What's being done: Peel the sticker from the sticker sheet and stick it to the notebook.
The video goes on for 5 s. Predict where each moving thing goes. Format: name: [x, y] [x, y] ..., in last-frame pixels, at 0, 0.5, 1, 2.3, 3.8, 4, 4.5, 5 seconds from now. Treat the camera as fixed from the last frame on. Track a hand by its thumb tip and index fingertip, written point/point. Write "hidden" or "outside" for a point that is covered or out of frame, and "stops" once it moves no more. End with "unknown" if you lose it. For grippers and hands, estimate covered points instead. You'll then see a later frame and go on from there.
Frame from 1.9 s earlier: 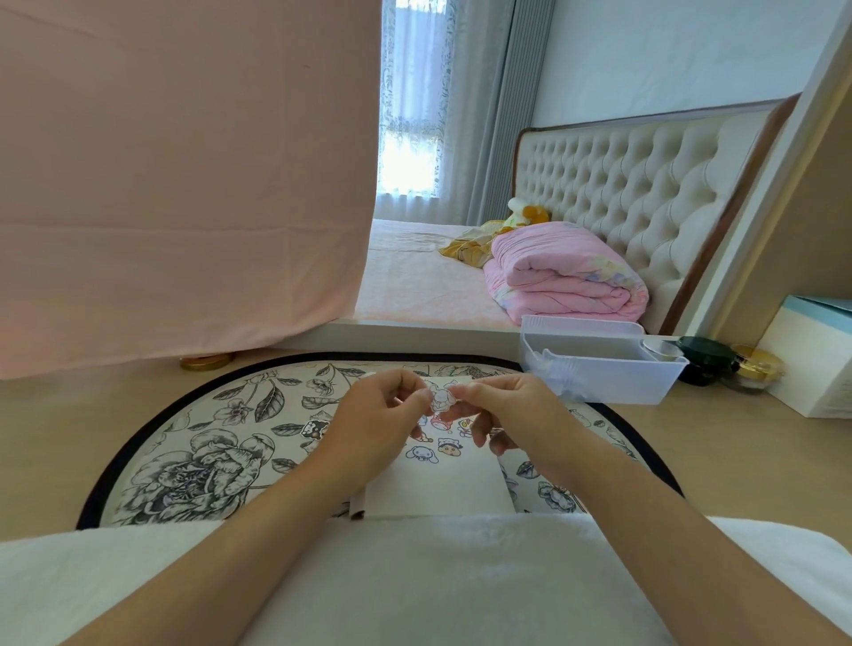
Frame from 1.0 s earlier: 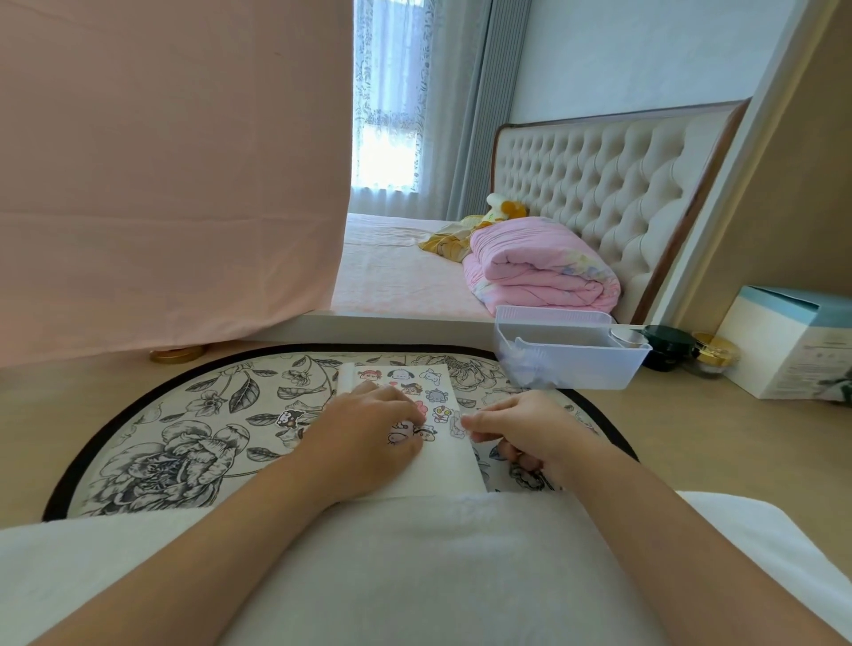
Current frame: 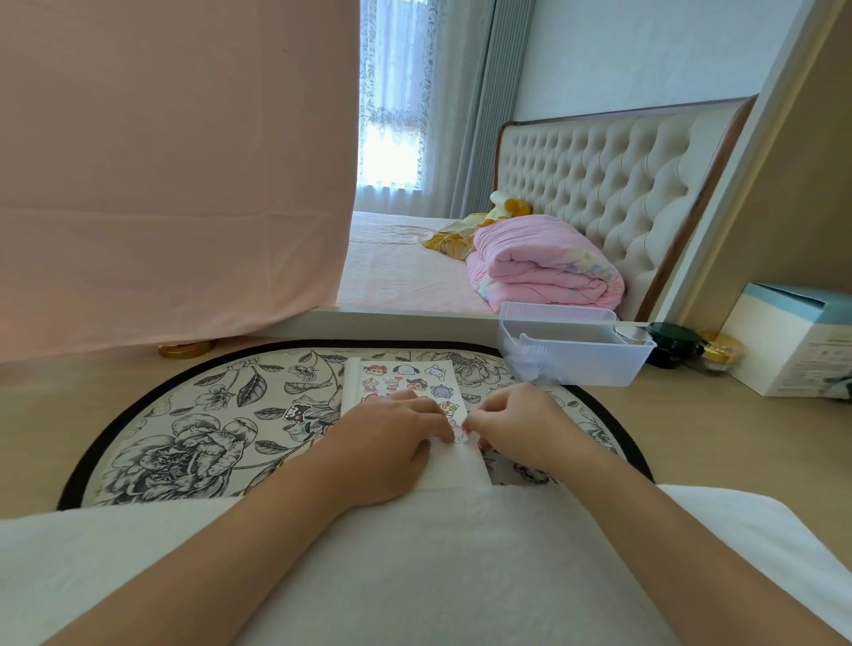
black cartoon sticker: [294, 413] [294, 413] [294, 413] [294, 413] [290, 410] [288, 411] [296, 408] [322, 361]
left hand: [426, 434]/[456, 436] [436, 440]/[463, 429] [436, 455]/[452, 454] [444, 445]/[462, 410] [280, 410]/[291, 392] [280, 412]/[288, 388] [293, 407]/[286, 409] [311, 368]/[311, 370]
right hand: [472, 416]/[466, 433] [470, 447]/[463, 451] [473, 454]/[449, 412] [471, 470]/[460, 427] [289, 414]/[296, 393] [283, 413]/[293, 407] [291, 422]/[293, 407] [332, 367]/[325, 358]

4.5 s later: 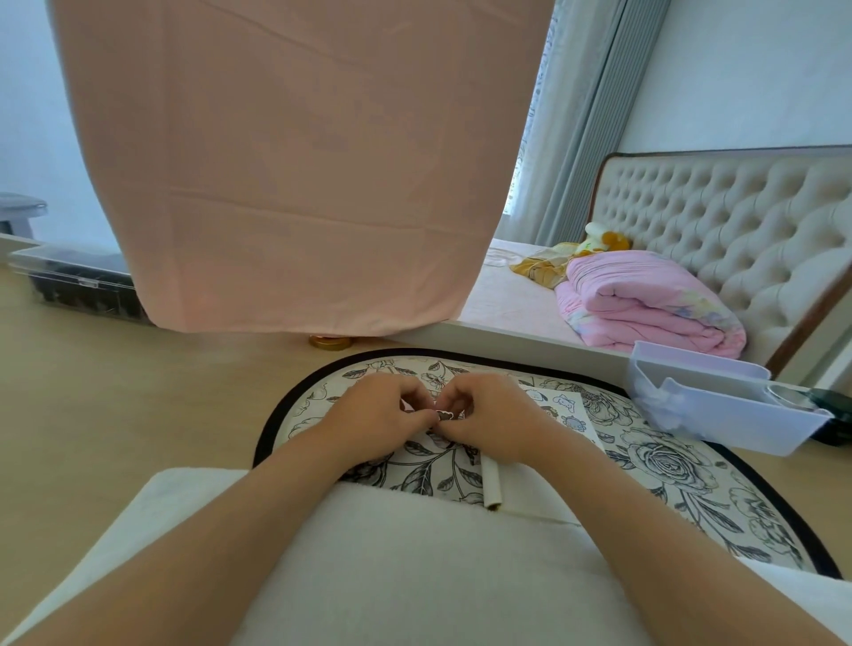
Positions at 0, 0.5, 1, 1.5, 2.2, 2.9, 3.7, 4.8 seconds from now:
black cartoon sticker: [442, 414] [483, 374] [542, 379] [532, 406] [529, 399] [528, 400] [528, 398] [536, 408]
left hand: [439, 413]/[434, 413] [472, 379]/[473, 381] [538, 379]/[540, 376] [534, 398]/[533, 400] [534, 397]/[540, 392] [536, 402]/[540, 396] [538, 397]/[531, 375] [532, 395]/[538, 405]
right hand: [436, 427]/[438, 413] [493, 382]/[487, 371] [553, 380]/[555, 380] [540, 401]/[538, 404] [537, 401]/[532, 405] [540, 403]/[537, 414] [546, 401]/[538, 417] [536, 394]/[530, 404]

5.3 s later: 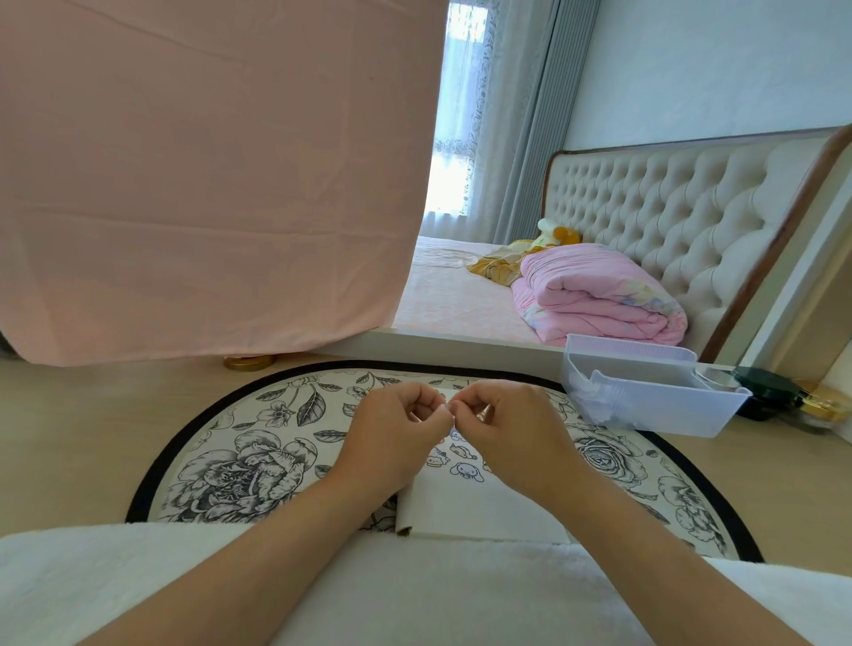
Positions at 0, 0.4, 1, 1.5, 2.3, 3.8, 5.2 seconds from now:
black cartoon sticker: [447, 405] [449, 400] [449, 402] [493, 378] [498, 410] [448, 460] [432, 485]
left hand: [446, 408]/[449, 421] [441, 401]/[447, 408] [444, 396]/[456, 404] [480, 386]/[492, 395] [493, 408]/[504, 420] [418, 469]/[426, 426] [424, 499]/[428, 504]
right hand: [452, 404]/[446, 417] [462, 397]/[454, 408] [456, 389]/[452, 395] [563, 355]/[561, 369] [497, 414]/[508, 401] [453, 452]/[461, 467] [457, 514]/[433, 468]

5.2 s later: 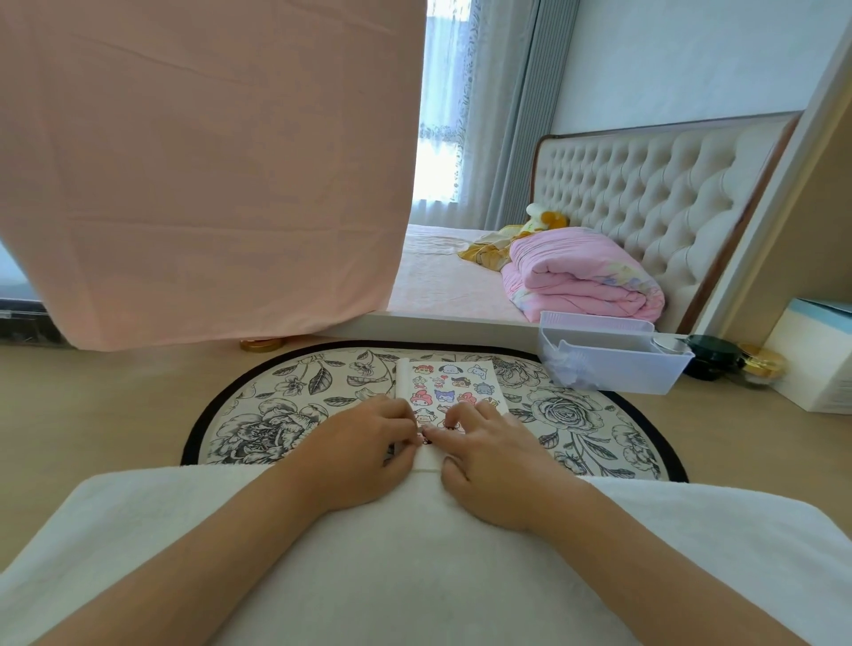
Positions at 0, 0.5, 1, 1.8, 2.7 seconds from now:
left hand: [417, 440]/[421, 448] [426, 434]/[426, 443] [446, 387]/[445, 359] [458, 434]/[452, 392] [460, 435]/[452, 392]
right hand: [443, 453]/[424, 421] [462, 441]/[448, 439] [452, 391]/[450, 360] [462, 389]/[459, 359] [456, 423]/[451, 384]

